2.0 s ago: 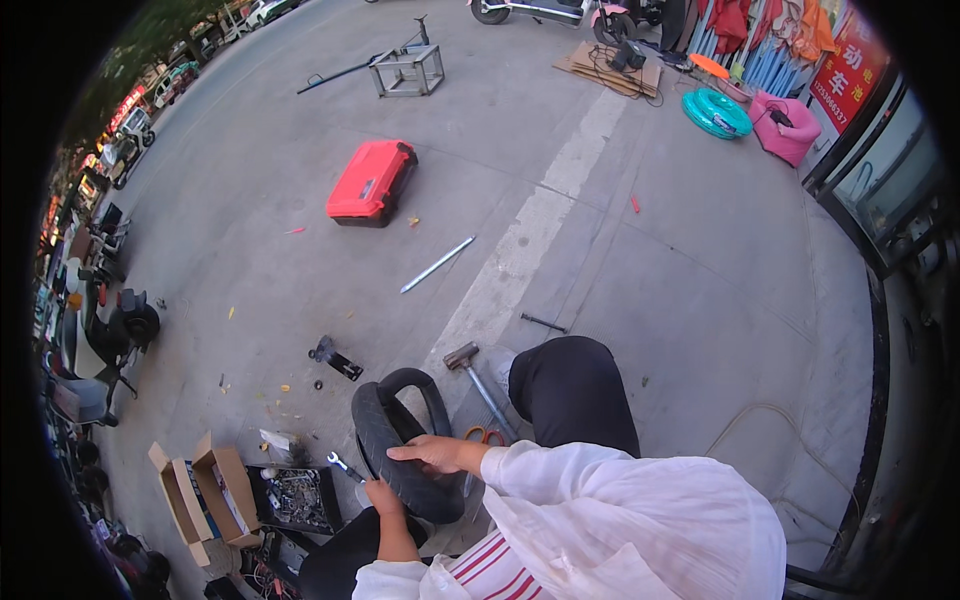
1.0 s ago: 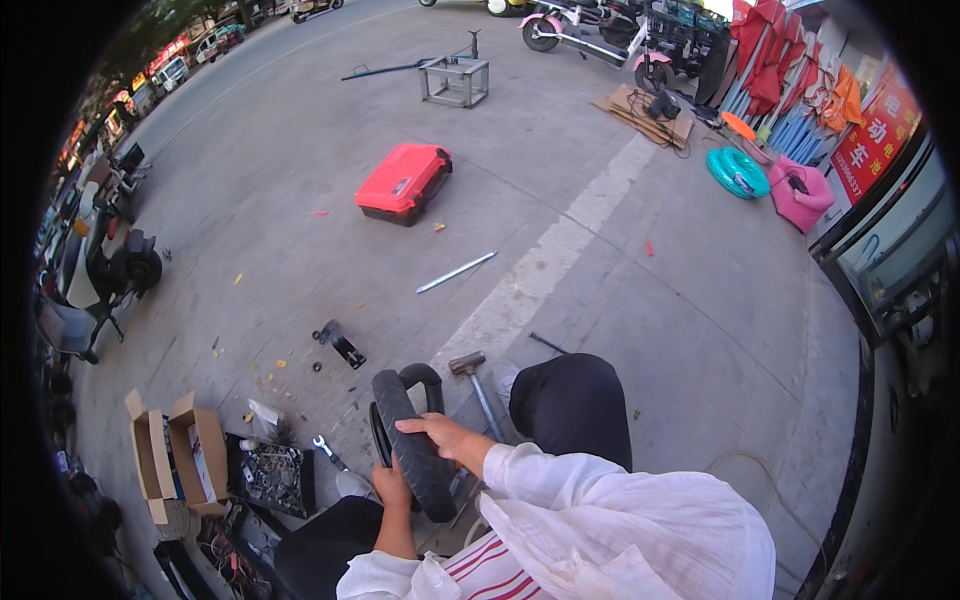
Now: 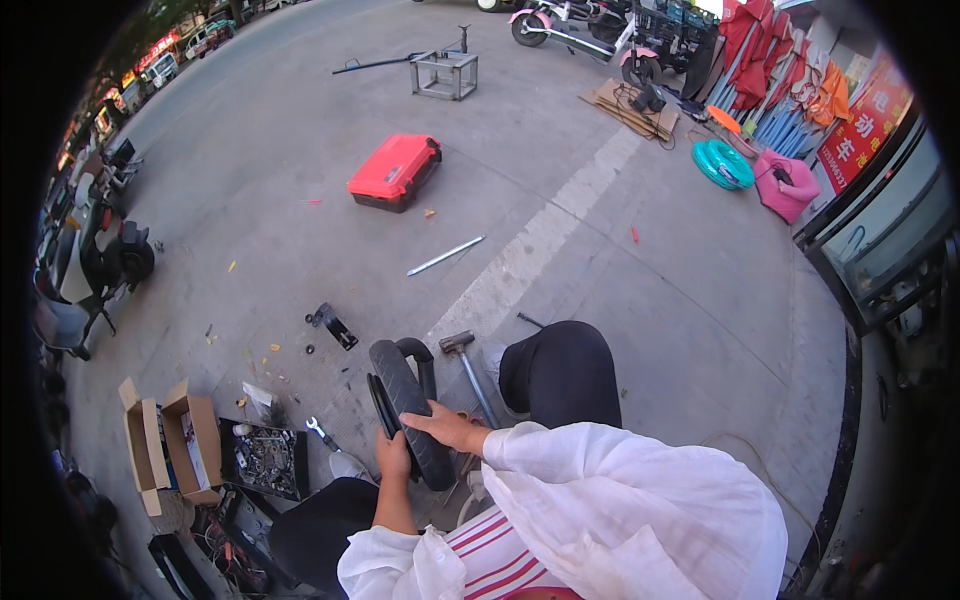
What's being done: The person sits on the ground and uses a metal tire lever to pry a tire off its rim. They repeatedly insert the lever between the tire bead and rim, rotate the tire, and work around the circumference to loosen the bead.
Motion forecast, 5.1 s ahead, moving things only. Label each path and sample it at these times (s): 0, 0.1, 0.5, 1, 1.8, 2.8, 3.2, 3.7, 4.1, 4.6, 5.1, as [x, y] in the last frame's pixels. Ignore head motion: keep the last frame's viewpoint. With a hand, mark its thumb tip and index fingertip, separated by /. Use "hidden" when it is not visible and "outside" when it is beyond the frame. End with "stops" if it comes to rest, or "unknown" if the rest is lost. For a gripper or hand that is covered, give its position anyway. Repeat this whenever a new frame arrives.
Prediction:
black scooter tire with rim and inner tube: [410, 412] [409, 411] [395, 429] [391, 416] [390, 414] [392, 410] [401, 412] [402, 411] [404, 408] [397, 414] [391, 418]
left hand: [399, 428]/[398, 419] [403, 429]/[400, 426] [367, 440]/[379, 437] [364, 427]/[356, 412] [358, 427]/[370, 424] [363, 415]/[369, 428] [370, 422]/[373, 431] [375, 423]/[378, 432] [382, 413]/[386, 420] [361, 401]/[363, 392] [360, 419]/[373, 419]
right hand: [405, 414]/[403, 413] [407, 417]/[411, 415] [385, 415]/[380, 426] [402, 426]/[409, 429] [403, 422]/[399, 426] [400, 400]/[388, 428] [389, 387]/[388, 401] [397, 380]/[386, 391] [414, 382]/[403, 396] [394, 402]/[383, 412] [408, 406]/[418, 419]

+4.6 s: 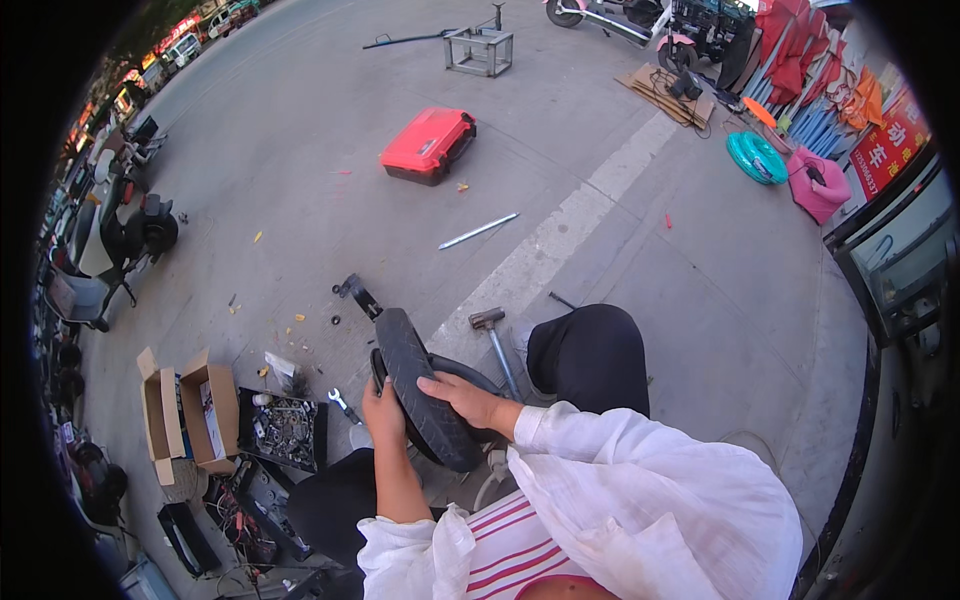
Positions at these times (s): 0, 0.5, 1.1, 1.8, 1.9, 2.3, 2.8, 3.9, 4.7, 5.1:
left hand: [387, 375]/[390, 366] [385, 393]/[398, 394] [378, 387]/[390, 387] [392, 381]/[396, 393] [398, 380]/[402, 391] [400, 376]/[404, 385] [412, 380]/[417, 386] [401, 389]/[425, 388] [369, 392]/[384, 385] [369, 389]/[386, 388]
right hand: [424, 378]/[410, 388] [435, 382]/[443, 395] [432, 405]/[434, 398] [443, 357]/[418, 391] [444, 354]/[419, 385] [437, 354]/[433, 368] [442, 345]/[428, 356] [418, 370]/[410, 373] [436, 402]/[447, 392] [429, 406]/[433, 394]

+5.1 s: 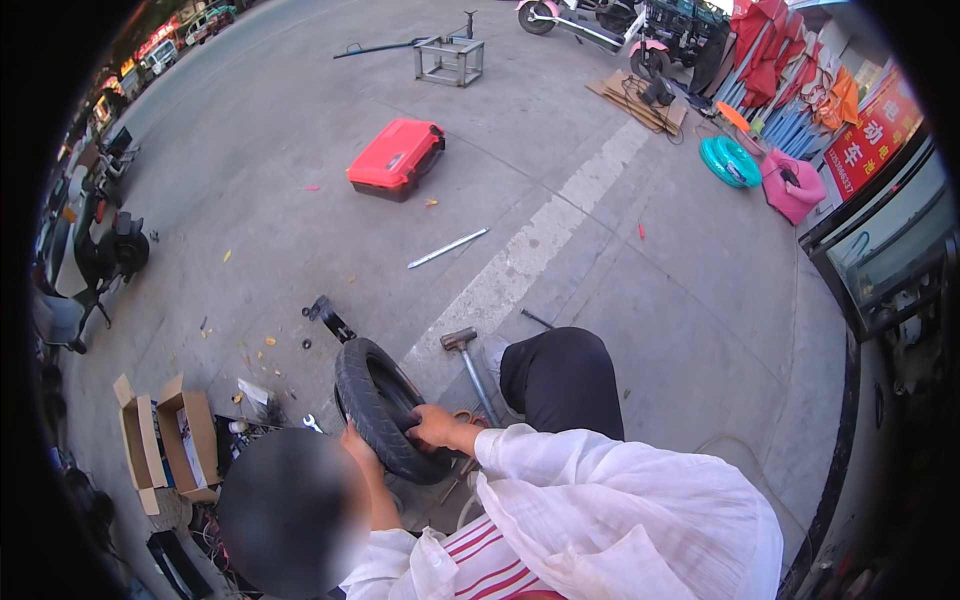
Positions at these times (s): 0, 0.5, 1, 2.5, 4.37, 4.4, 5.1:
black scooter tire with rim and inner tube: [390, 409] [394, 409] [397, 411] [409, 432] [390, 410] [393, 408] [412, 405]
left hand: [344, 417]/[361, 414] [348, 416]/[367, 421] [352, 417]/[367, 427] [365, 418]/[373, 412] [348, 411]/[357, 414] [351, 409]/[361, 412] [395, 387]/[374, 385]
right hand: [406, 432]/[409, 420] [407, 422]/[402, 428] [399, 408]/[384, 433] [404, 380]/[392, 391] [408, 416]/[406, 449] [408, 416]/[406, 449] [430, 380]/[413, 392]

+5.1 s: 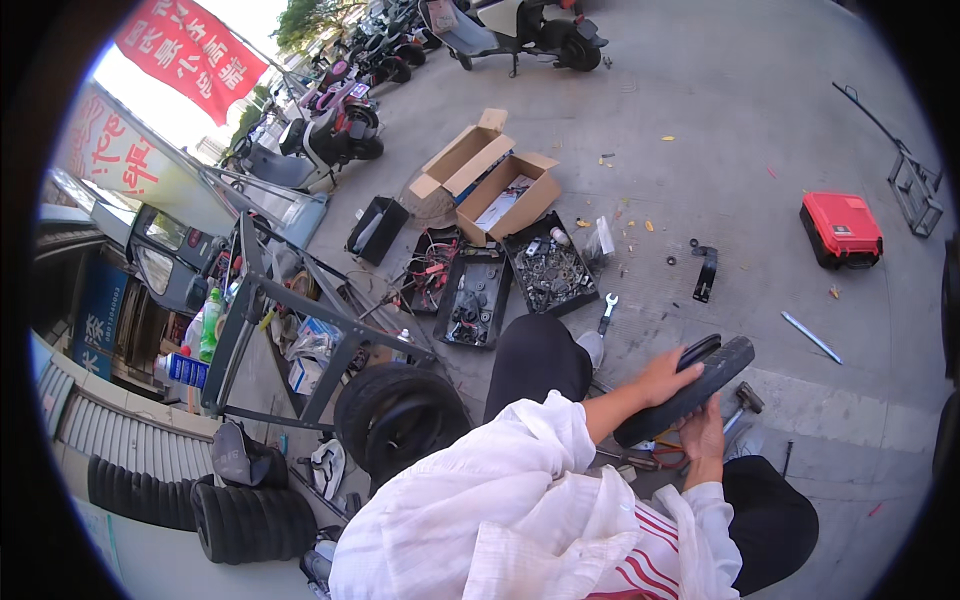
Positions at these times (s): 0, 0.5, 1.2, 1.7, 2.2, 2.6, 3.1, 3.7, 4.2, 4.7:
black scooter tire with rim and inner tube: [686, 390] [683, 383] [705, 362] [695, 367] [698, 369] [698, 368] [692, 369] [679, 357] stops
left hand: [699, 368]/[684, 346] [687, 413]/[661, 353] [684, 358]/[685, 360] [689, 353]/[694, 347] [690, 358]/[692, 350] [689, 359]/[688, 354] [680, 361]/[678, 356] [673, 368]/[655, 343] [647, 343]/[641, 324] [659, 347]/[653, 322]
right hand: [716, 395]/[695, 383] [625, 446]/[644, 421] [681, 404]/[695, 391] [686, 388]/[696, 376] [679, 393]/[693, 380] [677, 393]/[688, 381] [670, 394]/[683, 395] [782, 348]/[799, 358] [803, 371]/[806, 379] [787, 380]/[793, 382]

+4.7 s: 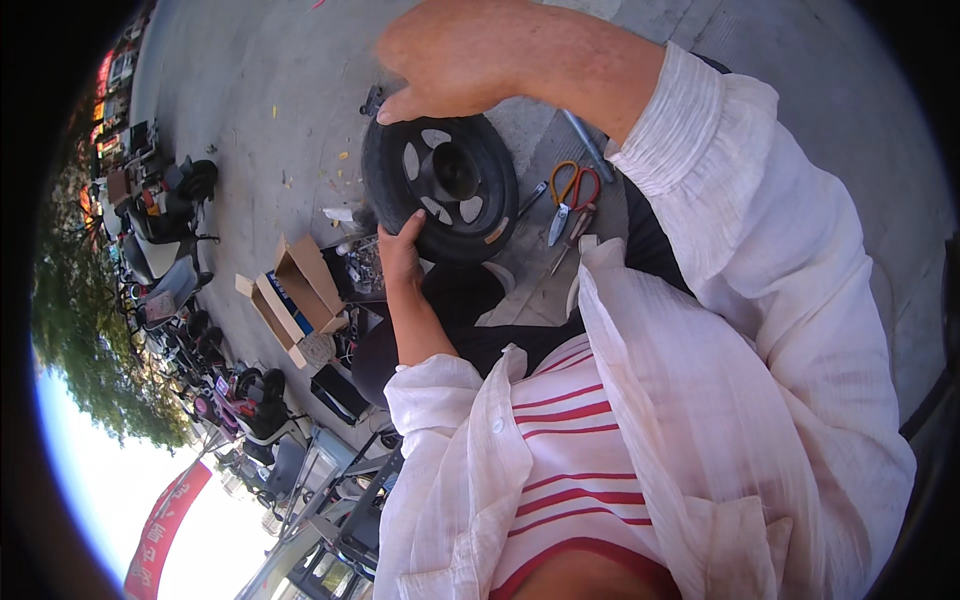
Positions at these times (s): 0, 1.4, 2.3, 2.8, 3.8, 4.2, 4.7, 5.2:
black scooter tire with rim and inner tube: [441, 180] [464, 174] [461, 193] [453, 189] [470, 189] [472, 193] [472, 193] [473, 202]
left hand: [419, 213]/[401, 205] [460, 229]/[430, 208] [467, 248]/[426, 217] [442, 238]/[407, 215] [465, 224]/[422, 191] [474, 219]/[445, 191] [474, 212]/[445, 198] [467, 235]/[438, 221]
right hand: [400, 117]/[428, 85] [470, 135]/[438, 92] [477, 180]/[461, 173] [501, 172]/[448, 140] [492, 165]/[469, 156] [493, 196]/[458, 169] [495, 199]/[468, 176] [516, 195]/[488, 171]

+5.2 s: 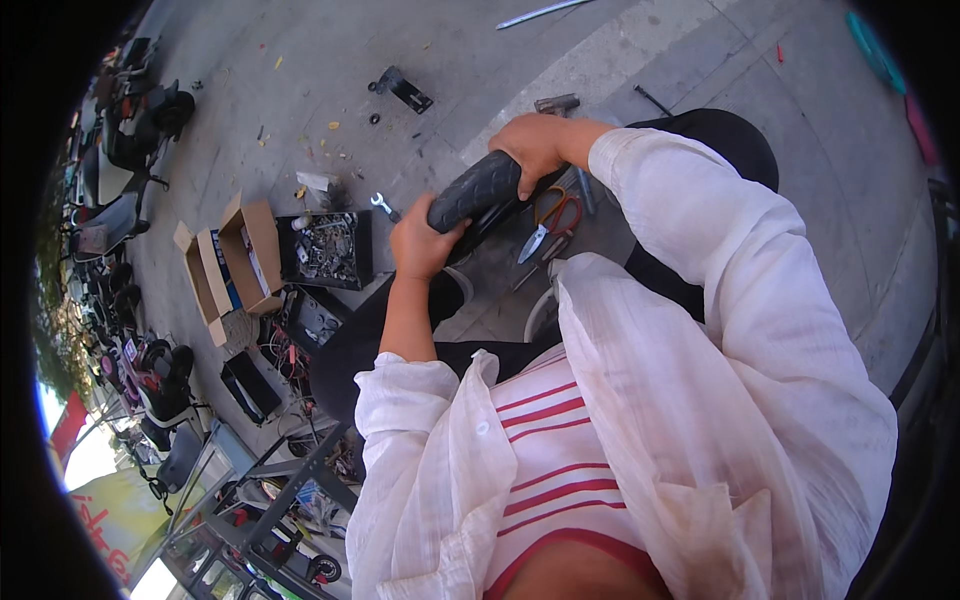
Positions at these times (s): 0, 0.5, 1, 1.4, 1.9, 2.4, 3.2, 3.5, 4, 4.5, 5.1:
black scooter tire with rim and inner tube: [483, 190] [468, 197] [474, 162] [460, 170] [464, 168] [459, 169] [459, 173] [460, 169] [457, 171] [466, 162] [468, 169]
left hand: [467, 222]/[439, 201] [453, 225]/[423, 205] [464, 198]/[421, 158] [446, 201]/[419, 171] [459, 192]/[431, 167] [443, 198]/[416, 180] [455, 191]/[427, 172] [450, 197]/[417, 168] [441, 206]/[404, 178] [458, 187]/[420, 152] [465, 187]/[436, 168]
right hand: [528, 194]/[507, 165] [503, 192]/[489, 171] [466, 185]/[455, 173] [480, 170]/[448, 131] [476, 177]/[459, 149] [483, 171]/[460, 135] [475, 188]/[451, 154] [491, 176]/[458, 124] [491, 158]/[461, 129] [477, 161]/[449, 128] [484, 175]/[471, 153]

